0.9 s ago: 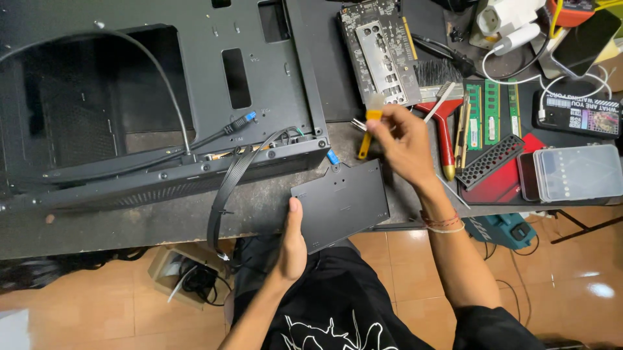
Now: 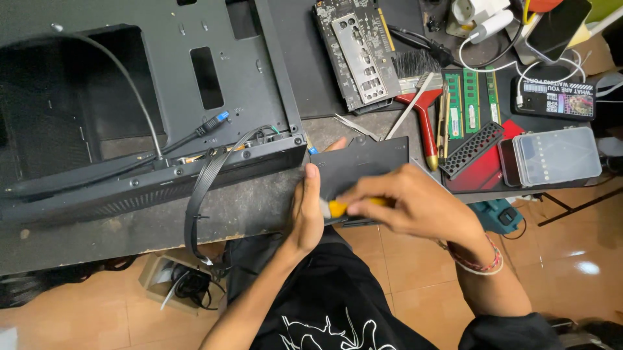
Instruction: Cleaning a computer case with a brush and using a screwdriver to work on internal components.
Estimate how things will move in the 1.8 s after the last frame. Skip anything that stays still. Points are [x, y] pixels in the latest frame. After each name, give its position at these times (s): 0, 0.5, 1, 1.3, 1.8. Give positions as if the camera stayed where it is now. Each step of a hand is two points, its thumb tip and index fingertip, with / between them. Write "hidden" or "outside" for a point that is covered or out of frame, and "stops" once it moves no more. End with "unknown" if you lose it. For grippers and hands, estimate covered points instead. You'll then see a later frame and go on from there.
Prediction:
black metal drive tray: [362, 171] [365, 171] [348, 166] [354, 166] [369, 165]
small yellow-handled brush: [350, 206] [358, 209] [414, 188] [411, 185] [378, 212]
left hand: [316, 162]/[346, 140] [318, 167]/[343, 143] [298, 166]/[326, 146] [302, 165]/[331, 147] [316, 161]/[345, 142]
right hand: [347, 210]/[344, 209] [363, 215]/[355, 212] [445, 204]/[421, 189] [426, 188]/[420, 189] [389, 216]/[388, 222]

